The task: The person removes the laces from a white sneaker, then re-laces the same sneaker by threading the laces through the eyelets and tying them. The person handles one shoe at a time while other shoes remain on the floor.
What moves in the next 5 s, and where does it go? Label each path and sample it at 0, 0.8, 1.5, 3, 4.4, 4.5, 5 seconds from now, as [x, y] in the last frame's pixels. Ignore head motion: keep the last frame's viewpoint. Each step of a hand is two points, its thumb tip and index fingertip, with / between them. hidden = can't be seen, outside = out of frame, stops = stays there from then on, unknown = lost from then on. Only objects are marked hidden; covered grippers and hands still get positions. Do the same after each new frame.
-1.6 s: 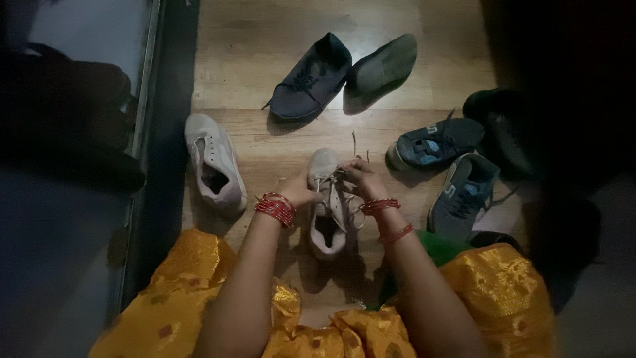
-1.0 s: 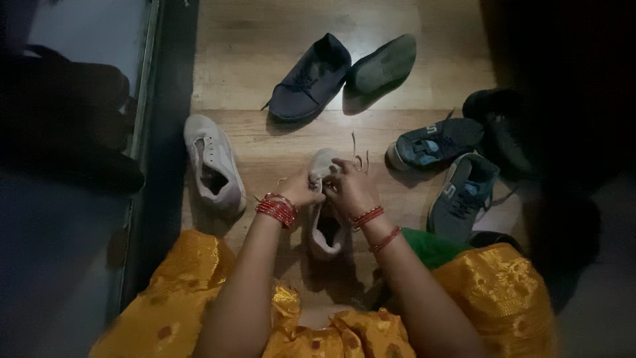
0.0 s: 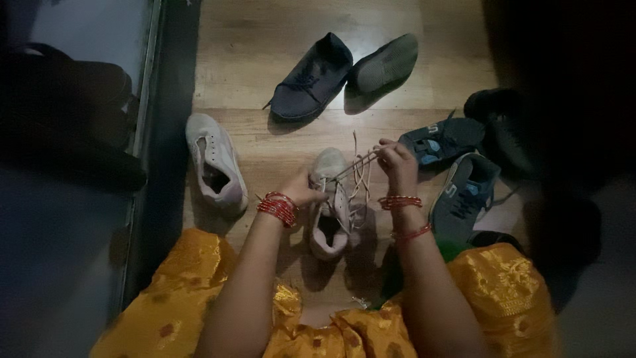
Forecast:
white shoelace: [356, 174] [332, 179] [345, 180] [331, 183] stops
left hand: [326, 198]/[312, 175] [325, 198]/[313, 180] [330, 198]/[320, 169] [327, 194]/[323, 184] [324, 192]/[318, 176] [325, 190]/[319, 176] [323, 195]/[320, 188]
right hand: [381, 148]/[377, 147] [333, 186]/[331, 176] [357, 164]/[361, 160] [333, 182]/[339, 174] [328, 190]/[328, 182] [328, 191]/[330, 182] [330, 186]/[339, 186]

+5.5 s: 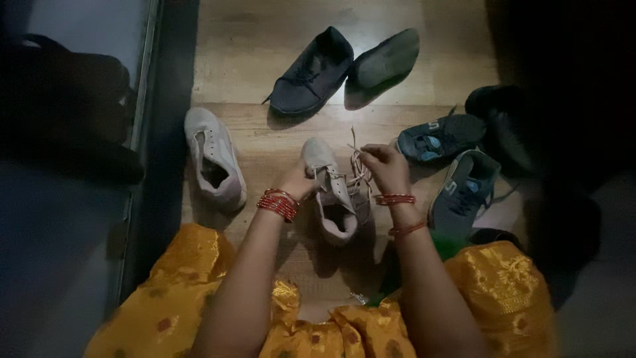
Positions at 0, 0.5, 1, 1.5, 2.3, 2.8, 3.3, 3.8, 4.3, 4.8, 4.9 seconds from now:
white shoelace: [356, 177] [343, 175] [346, 180] [343, 179] [335, 171] [332, 173] [329, 173] [331, 175] [325, 166] [325, 166] [327, 173]
left hand: [317, 185]/[307, 173] [309, 170]/[308, 163] [311, 170]/[308, 162] [323, 169]/[321, 165] [323, 170]/[321, 164] [322, 168]/[315, 166] [314, 160]/[317, 167] [330, 168]/[318, 159] [306, 145]/[308, 144] [317, 159]/[313, 137] [315, 168]/[332, 150]
right hand: [363, 156]/[367, 149] [342, 176]/[347, 172] [343, 159]/[340, 155] [344, 189]/[343, 182] [327, 186]/[338, 166] [326, 187]/[336, 169] [328, 190]/[335, 170] stops

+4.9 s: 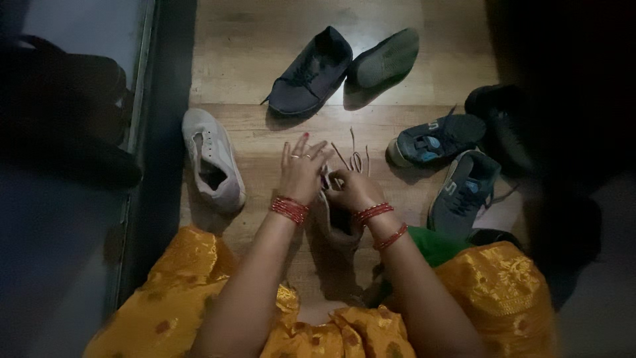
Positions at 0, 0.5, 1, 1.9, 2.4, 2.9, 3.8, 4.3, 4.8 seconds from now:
white sneaker: [330, 198] [330, 199] [327, 199] [328, 200] [324, 200] [327, 201] [324, 200] [325, 203] [322, 210]
white shoelace: [327, 175] [327, 177] [314, 165] [321, 174] [293, 168] [290, 163] [299, 160] [281, 162] [292, 162]
left hand: [315, 170]/[332, 152] [316, 168]/[319, 168] [288, 134]/[285, 135] [311, 153]/[311, 154] [257, 129]/[250, 121] [320, 173]/[320, 168] [313, 154]/[310, 153] [321, 173]/[319, 173] [292, 141]/[292, 132]
right hand: [327, 194]/[334, 175] [328, 195]/[334, 177] [327, 196]/[332, 176] [326, 197]/[331, 178] [327, 196]/[332, 178] [329, 198]/[332, 180] [327, 197]/[326, 179] [329, 197]/[326, 184] [323, 206]/[318, 189]

